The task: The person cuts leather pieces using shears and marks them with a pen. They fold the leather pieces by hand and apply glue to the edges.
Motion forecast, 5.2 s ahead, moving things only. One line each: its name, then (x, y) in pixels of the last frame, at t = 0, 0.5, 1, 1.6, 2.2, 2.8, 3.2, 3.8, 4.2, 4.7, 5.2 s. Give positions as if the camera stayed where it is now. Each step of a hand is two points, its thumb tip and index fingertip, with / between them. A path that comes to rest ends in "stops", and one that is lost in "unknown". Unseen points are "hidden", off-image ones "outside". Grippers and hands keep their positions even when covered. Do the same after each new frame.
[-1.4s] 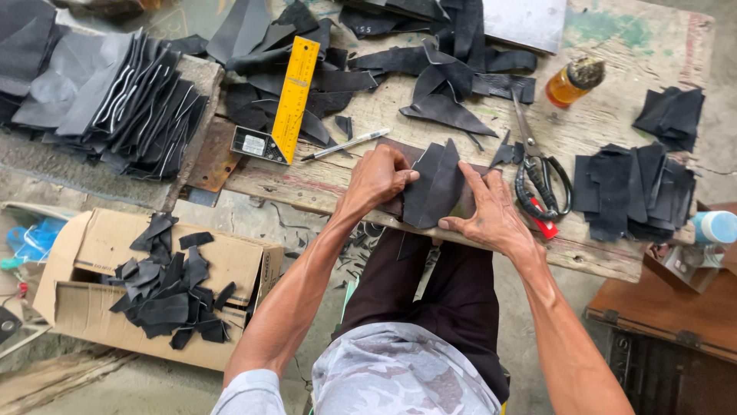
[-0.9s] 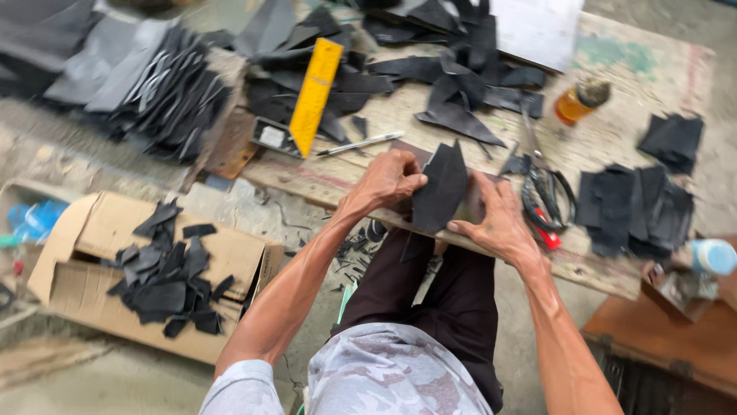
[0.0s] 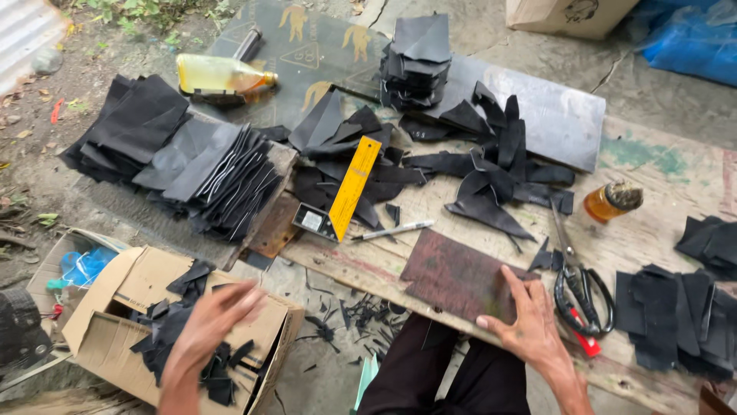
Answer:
pointed black leather scrap: (282, 304) (201, 311) stops
squarish black leather piece: (421, 37) (428, 20) (474, 206) (471, 273) (471, 275) (482, 276) (492, 257) (468, 281) (477, 274) (474, 274) (473, 281)
left hand: (255, 296)/(249, 284) (414, 24)/(396, 10) (497, 191)/(518, 190) (433, 267)/(436, 243) (437, 280)/(449, 247) (456, 284)/(450, 267) (465, 258)/(471, 231) (483, 260)/(500, 245) (465, 233)/(465, 220) (463, 247)/(458, 236) (443, 280)/(435, 284)
right hand: (483, 322)/(511, 268) (476, 313)/(505, 256) (486, 304)/(511, 267) (502, 308)/(509, 276) (504, 307)/(511, 273) (499, 306)/(514, 270) (504, 304)/(520, 267) (506, 300)/(510, 270) stops

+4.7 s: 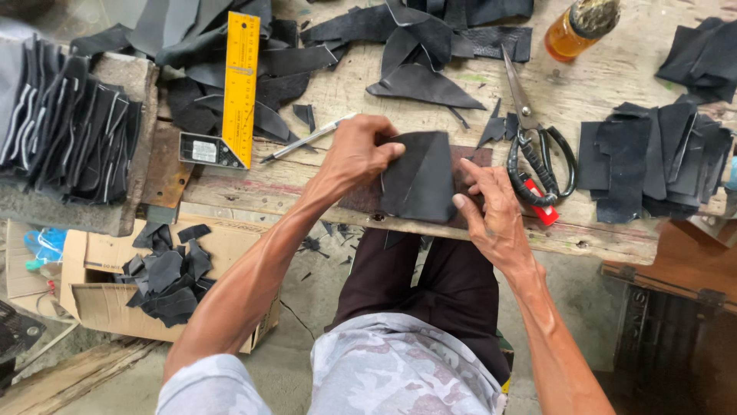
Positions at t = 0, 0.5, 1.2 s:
squarish black leather piece: (417, 176) (414, 189) (410, 193)
left hand: (397, 148)/(391, 134) (379, 198)/(374, 201) (370, 185)/(364, 174)
right hand: (455, 198)/(461, 162) (455, 200)/(465, 170) (450, 212)/(460, 174)

